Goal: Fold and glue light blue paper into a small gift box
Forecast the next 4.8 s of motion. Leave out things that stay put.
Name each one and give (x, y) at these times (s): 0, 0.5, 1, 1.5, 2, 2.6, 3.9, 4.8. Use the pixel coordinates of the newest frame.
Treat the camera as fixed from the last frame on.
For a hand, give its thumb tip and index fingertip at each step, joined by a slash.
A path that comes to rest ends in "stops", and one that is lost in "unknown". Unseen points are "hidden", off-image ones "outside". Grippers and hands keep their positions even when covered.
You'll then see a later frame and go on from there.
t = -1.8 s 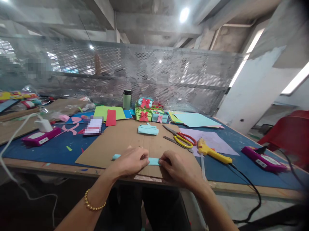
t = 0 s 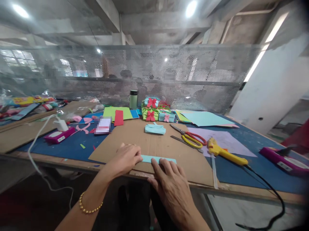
left hand: (142, 156)/(139, 160) (129, 153)/(125, 158) (128, 154)/(125, 156) (127, 163)/(133, 155) (151, 181)/(144, 156) (134, 164)/(132, 161) (131, 151)/(131, 156) (132, 150)/(132, 152)
right hand: (150, 177)/(152, 159) (151, 175)/(152, 159) (151, 174)/(152, 159) (152, 174)/(153, 159) (153, 175)/(154, 160) (167, 167)/(170, 173) (165, 162)/(167, 168) (165, 154)/(164, 159)

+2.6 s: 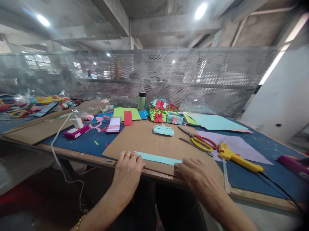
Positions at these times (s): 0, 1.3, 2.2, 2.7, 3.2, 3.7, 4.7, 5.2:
left hand: (144, 163)/(142, 160) (141, 150)/(140, 155) (141, 149)/(141, 152) (150, 162)/(152, 151) (157, 170)/(156, 154) (159, 177)/(157, 154) (149, 172)/(140, 152) (147, 175)/(140, 152)
right hand: (177, 168)/(179, 174) (174, 163)/(176, 169) (174, 155)/(173, 161) (184, 157)/(178, 158) (160, 168)/(156, 156) (177, 177)/(181, 163) (154, 177)/(158, 157) (155, 177)/(159, 157)

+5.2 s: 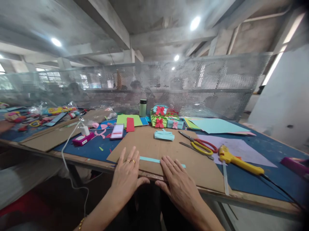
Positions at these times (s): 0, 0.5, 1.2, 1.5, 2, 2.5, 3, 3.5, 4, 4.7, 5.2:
long light blue paper strip: (156, 161) (158, 161) (156, 160) (153, 161) (157, 162) (156, 161) (157, 161) (160, 163) (166, 174) (162, 159) (161, 158)
left hand: (148, 179)/(141, 157) (152, 184)/(151, 157) (152, 187)/(151, 157) (146, 183)/(151, 157) (155, 186)/(153, 157) (149, 186)/(144, 157) (179, 201)/(173, 164) (160, 189)/(157, 163) (162, 171)/(165, 174) (160, 161)/(159, 158) (156, 156)/(158, 158)
right hand: (156, 180)/(159, 161) (150, 183)/(155, 161) (178, 181)/(184, 168) (147, 179)/(152, 160) (168, 187)/(171, 166) (169, 186)/(170, 166) (173, 186)/(170, 166) (176, 187)/(177, 172) (197, 179)/(193, 185) (233, 163)/(234, 161) (237, 161)/(238, 164)

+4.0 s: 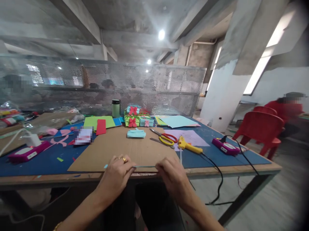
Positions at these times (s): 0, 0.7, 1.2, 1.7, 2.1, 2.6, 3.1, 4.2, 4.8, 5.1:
long light blue paper strip: (135, 167) (133, 155) (133, 154) (135, 154) (135, 153) (135, 153) (136, 153) (135, 153) (124, 158) (124, 158)
yellow hot glue gun: (187, 146) (187, 145) (188, 144) (173, 147) (158, 150) (159, 148) (162, 146) (154, 150) (155, 149) (148, 152)
left hand: (132, 165)/(136, 168) (132, 157)/(131, 154) (129, 153)/(131, 155) (133, 152)/(133, 154) (133, 152)/(133, 153) (134, 152)/(133, 153) (134, 152)/(133, 153) (133, 151)/(133, 153) (117, 158)/(118, 161) (117, 158)/(118, 161)
right hand: (159, 165)/(157, 170) (187, 147)/(188, 145) (189, 145)/(190, 147) unknown

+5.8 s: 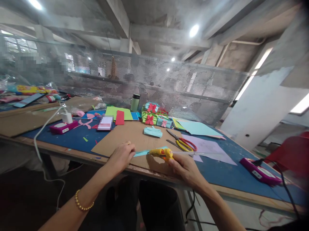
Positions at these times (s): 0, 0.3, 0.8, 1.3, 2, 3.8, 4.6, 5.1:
long light blue paper strip: (140, 153) (140, 154) (139, 154) (137, 154) (132, 155) (140, 155) (139, 154) (144, 154)
yellow hot glue gun: (165, 154) (162, 154) (160, 155) (155, 155) (149, 155) (222, 162) (226, 165) (226, 165)
left hand: (133, 152)/(134, 155) (133, 152)/(134, 156) (129, 154)/(133, 156) (127, 154)/(129, 156) (127, 154)/(130, 156) (126, 156)/(137, 155) (128, 156)/(134, 157) (142, 156)/(148, 155)
right hand: (168, 159)/(173, 169) (165, 159)/(171, 170) (161, 159)/(169, 170) (156, 160)/(165, 172) (151, 160)/(157, 171) (221, 159)/(224, 156) (151, 162)/(150, 161) (158, 156)/(152, 155)

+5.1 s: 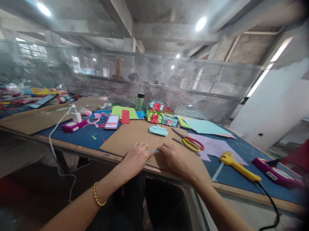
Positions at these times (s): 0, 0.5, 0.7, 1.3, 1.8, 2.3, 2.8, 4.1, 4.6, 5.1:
long light blue paper strip: (150, 152) (154, 152) (156, 152) (159, 151) (153, 153) (156, 153) (164, 115) (182, 120) (179, 121) (201, 121)
folded light blue paper box: (158, 131) (158, 131) (158, 131) (158, 131) (158, 131) (158, 131) (158, 131) (160, 132) (160, 142) (165, 152)
left hand: (148, 154)/(154, 154) (145, 152)/(154, 152) (146, 152)/(158, 150) (149, 153)/(158, 152) (145, 151)/(155, 148) (150, 154)/(149, 153) (159, 122)/(153, 125) (156, 129)/(152, 123) (156, 133)/(160, 128) (173, 148)/(167, 141)

